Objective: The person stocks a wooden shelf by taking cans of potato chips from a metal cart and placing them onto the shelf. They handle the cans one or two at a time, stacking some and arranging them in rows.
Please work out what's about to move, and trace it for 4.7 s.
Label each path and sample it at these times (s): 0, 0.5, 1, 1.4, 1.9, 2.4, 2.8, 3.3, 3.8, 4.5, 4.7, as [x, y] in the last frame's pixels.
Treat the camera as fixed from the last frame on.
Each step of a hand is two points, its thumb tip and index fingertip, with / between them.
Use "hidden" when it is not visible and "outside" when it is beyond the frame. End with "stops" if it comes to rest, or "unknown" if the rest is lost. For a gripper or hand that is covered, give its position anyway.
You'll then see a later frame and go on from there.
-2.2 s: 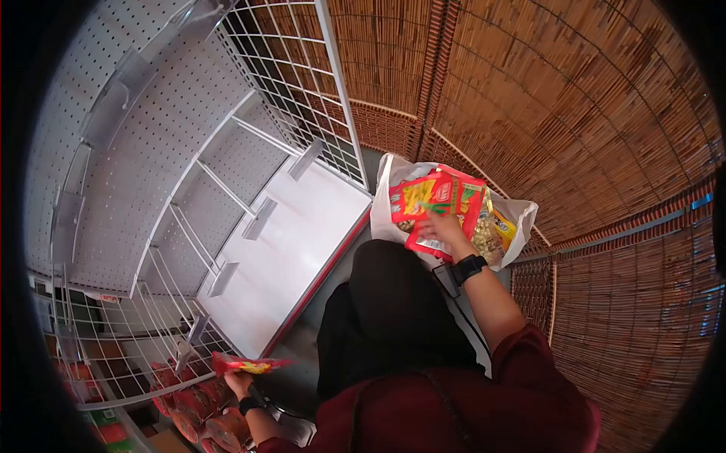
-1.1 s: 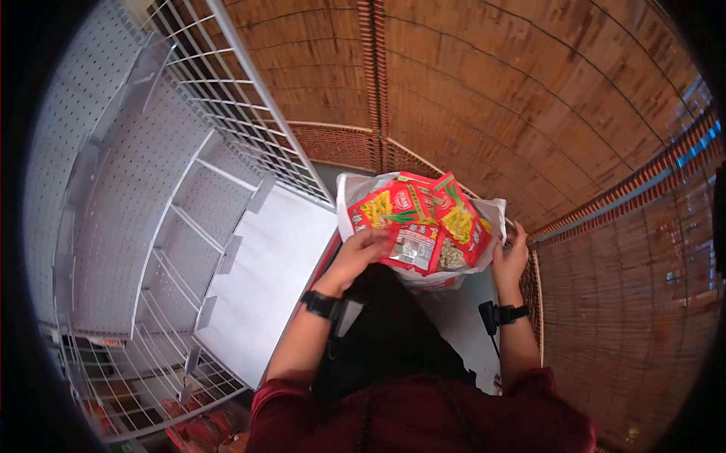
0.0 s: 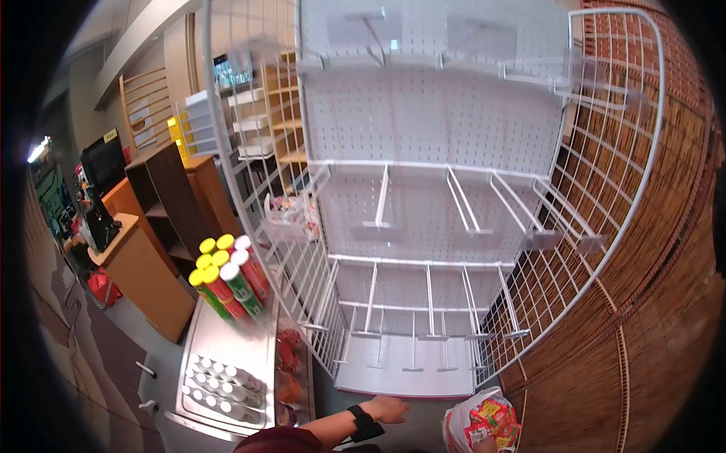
white plastic bag of red snack packets: [482, 425] [453, 432] stops
metal cart: [233, 351] [233, 351] [233, 351] [233, 351] [233, 351] [233, 351] [233, 351] [233, 351] [265, 366] [241, 343] [244, 346]
left hand: [404, 422]/[409, 409] [325, 422]/[324, 403] [261, 400]/[259, 381] [162, 391]/[162, 380] [145, 376]/[146, 366] [117, 357]/[120, 351] [115, 328]/[119, 323] [125, 275]/[129, 271] [146, 236]/[149, 234] [200, 187]/[205, 186] [213, 180]/[218, 179]
right hand: [483, 433]/[492, 429] [472, 416]/[480, 411] [441, 413]/[440, 420] [379, 450]/[386, 451] [315, 452]/[324, 451] outside [243, 449]/[244, 443] [177, 318]/[181, 320] [216, 261]/[225, 273] [234, 253]/[234, 260] [243, 259]/[242, 269]

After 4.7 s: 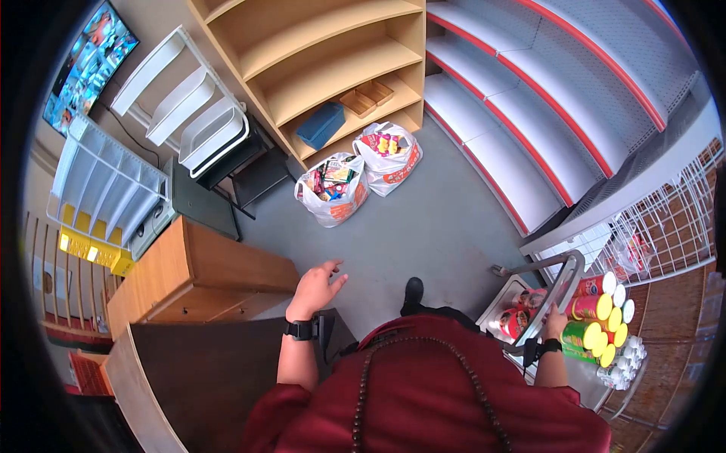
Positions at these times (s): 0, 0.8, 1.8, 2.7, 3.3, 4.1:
left hand: [345, 277]/[339, 263] [369, 127]/[370, 120] [397, 130]/[405, 123] [353, 213]/[354, 199] [354, 218]/[356, 203] [380, 184]/[382, 171]
right hand: [553, 302]/[552, 309] [547, 291]/[547, 302] [556, 249]/[556, 264] [554, 248]/[562, 259] stops

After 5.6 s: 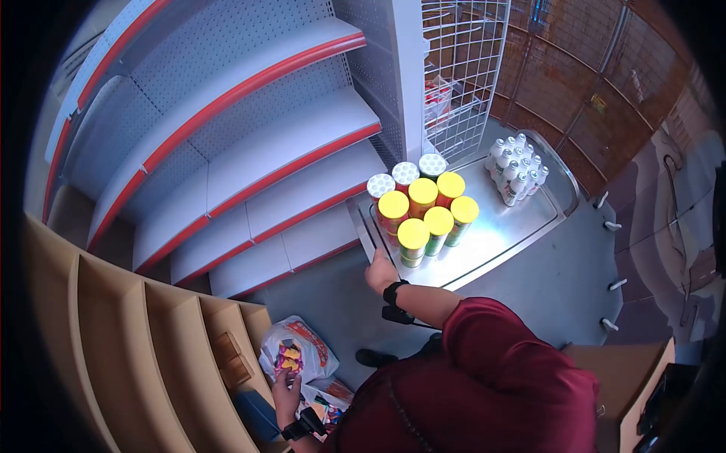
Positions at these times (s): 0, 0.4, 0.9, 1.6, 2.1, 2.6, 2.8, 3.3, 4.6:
left hand: [298, 376]/[289, 368] [300, 384]/[290, 375] [322, 406]/[306, 400] [315, 428]/[298, 422] outside/[310, 451] outside outside/[298, 450] [311, 428]/[296, 422] [349, 318]/[334, 308]
right hand: [373, 266]/[378, 256] [364, 269]/[371, 258] [363, 273]/[371, 263] [363, 279]/[370, 265] [364, 279]/[369, 265] [365, 277]/[370, 264] [363, 276]/[370, 263] [363, 277]/[374, 263] [475, 240]/[473, 217]

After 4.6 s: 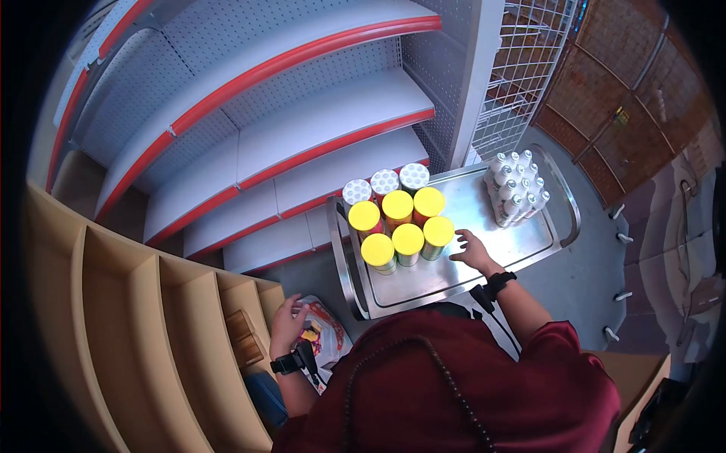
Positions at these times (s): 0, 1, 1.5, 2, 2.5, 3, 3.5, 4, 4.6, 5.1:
green chip can with yellow lid: [436, 240] [478, 220] [346, 274] [238, 307] [233, 306] [213, 293] [189, 292] [216, 246] [148, 268] [52, 283]
left hand: [306, 307]/[299, 296] [288, 328]/[280, 317] [274, 346]/[268, 330] [269, 350]/[237, 321] [269, 338]/[244, 319] [244, 328]/[229, 305] [220, 320]/[209, 295] [238, 293]/[227, 257] [170, 296]/[156, 281] [70, 285]/[64, 288]
right hand: [449, 258]/[456, 234] [479, 227]/[494, 206] [347, 277]/[368, 248] [245, 332]/[239, 288] [260, 344]/[241, 299] [233, 323]/[223, 285] [207, 318]/[196, 283] [242, 288]/[234, 251] [252, 289]/[248, 274] [257, 281]/[256, 269]

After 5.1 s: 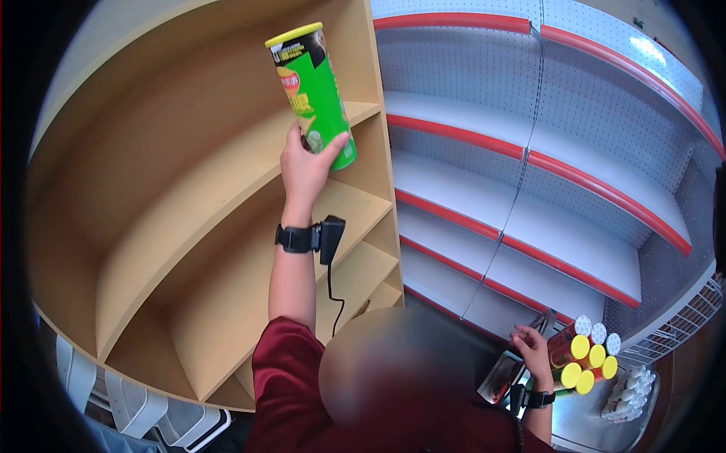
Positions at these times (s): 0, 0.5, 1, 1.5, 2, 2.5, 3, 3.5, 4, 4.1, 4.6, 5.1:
green chip can with yellow lid: [312, 96] [321, 73] [334, 70] [335, 70] [337, 69] [336, 70] [339, 71] [345, 81] stops
green chip can with yellow lid: [580, 384] [580, 384] [580, 384] [580, 384] [580, 384] [580, 384] [580, 384] [580, 384] [575, 384] [577, 387] [601, 342] [459, 272]
left hand: [347, 136]/[315, 122] [348, 98]/[310, 98] [359, 94]/[325, 92] [355, 98]/[313, 84] [360, 101]/[326, 94] [360, 104]/[326, 91] [358, 90]/[304, 80] [416, 269]/[415, 266] [436, 283]/[435, 280] [438, 284]/[437, 282] [471, 301]/[473, 289] [452, 322]/[453, 298]
right hand: [515, 339]/[517, 328] [529, 356]/[532, 348] [532, 359]/[535, 351] [533, 360]/[536, 353] [523, 361]/[527, 353] [519, 361]/[523, 353] [540, 375]/[544, 370] [578, 398]/[589, 392] [570, 388]/[589, 379] [574, 390]/[592, 384] [637, 321]/[650, 318] [459, 312]/[473, 277]

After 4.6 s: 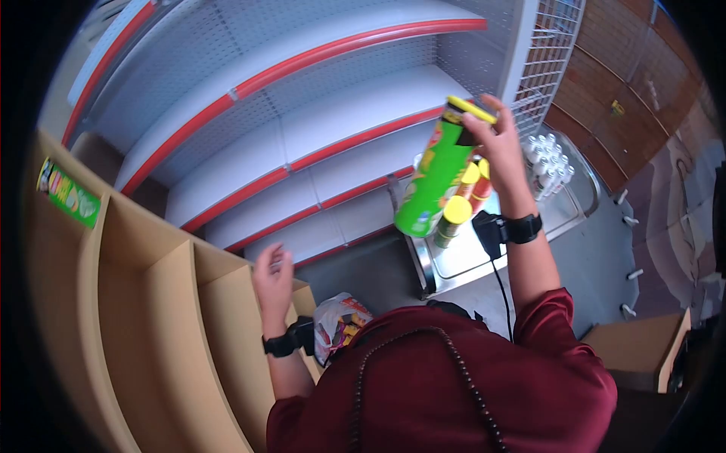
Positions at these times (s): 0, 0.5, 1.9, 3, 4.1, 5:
green chip can with yellow lid: [442, 168] [249, 247] [54, 231] [67, 213] [66, 210] [57, 215]
left hand: [287, 254]/[280, 243] [287, 289]/[273, 268] [77, 234]/[67, 247] [89, 222]/[83, 221] [69, 216]/[68, 224] [81, 206]/[68, 219]
right hand: [463, 117]/[481, 102] [282, 277]/[264, 237] [383, 230]/[377, 216] [364, 215]/[360, 203] [380, 212]/[377, 200] [396, 223]/[392, 209]

